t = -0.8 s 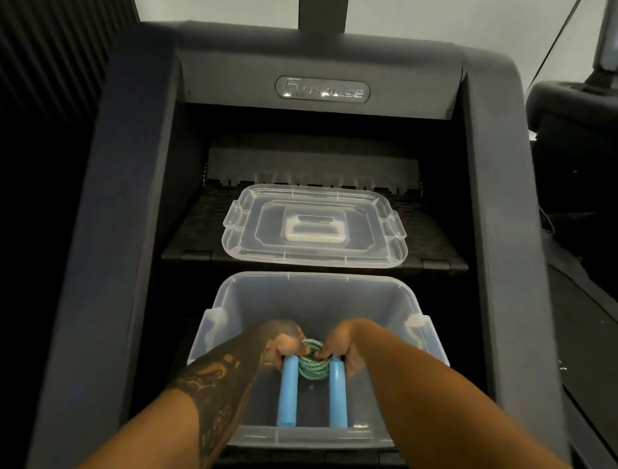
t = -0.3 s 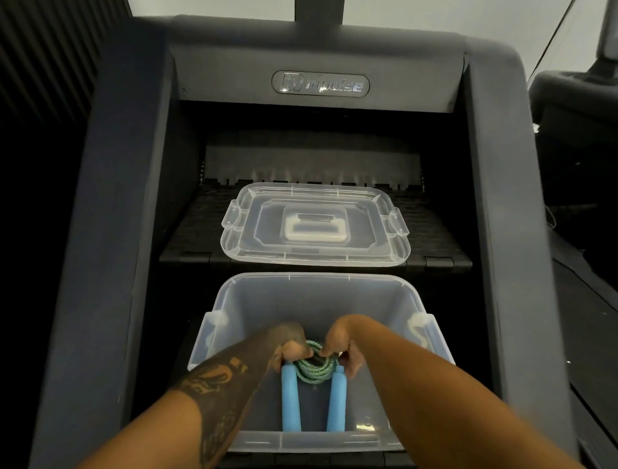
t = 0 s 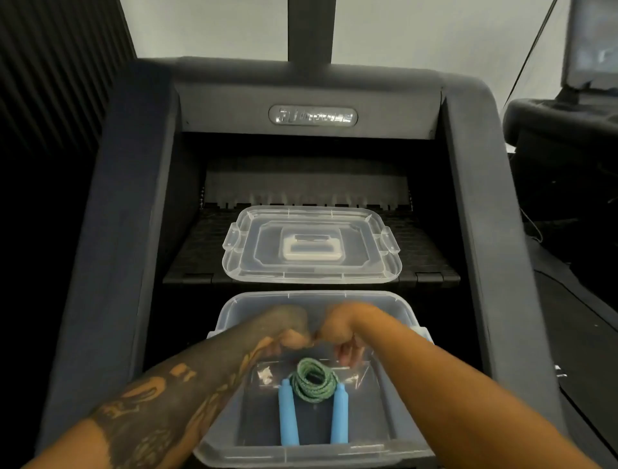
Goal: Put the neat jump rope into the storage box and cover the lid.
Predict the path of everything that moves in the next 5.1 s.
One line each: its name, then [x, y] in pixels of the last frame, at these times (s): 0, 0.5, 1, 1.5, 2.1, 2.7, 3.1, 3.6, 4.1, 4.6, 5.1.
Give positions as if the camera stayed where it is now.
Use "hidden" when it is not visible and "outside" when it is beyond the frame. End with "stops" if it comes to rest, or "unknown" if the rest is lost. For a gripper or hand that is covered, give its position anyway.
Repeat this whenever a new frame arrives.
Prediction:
clear plastic lid with white handle: [312, 245] [312, 246] [313, 244] [321, 217] [323, 341] [323, 346] stops

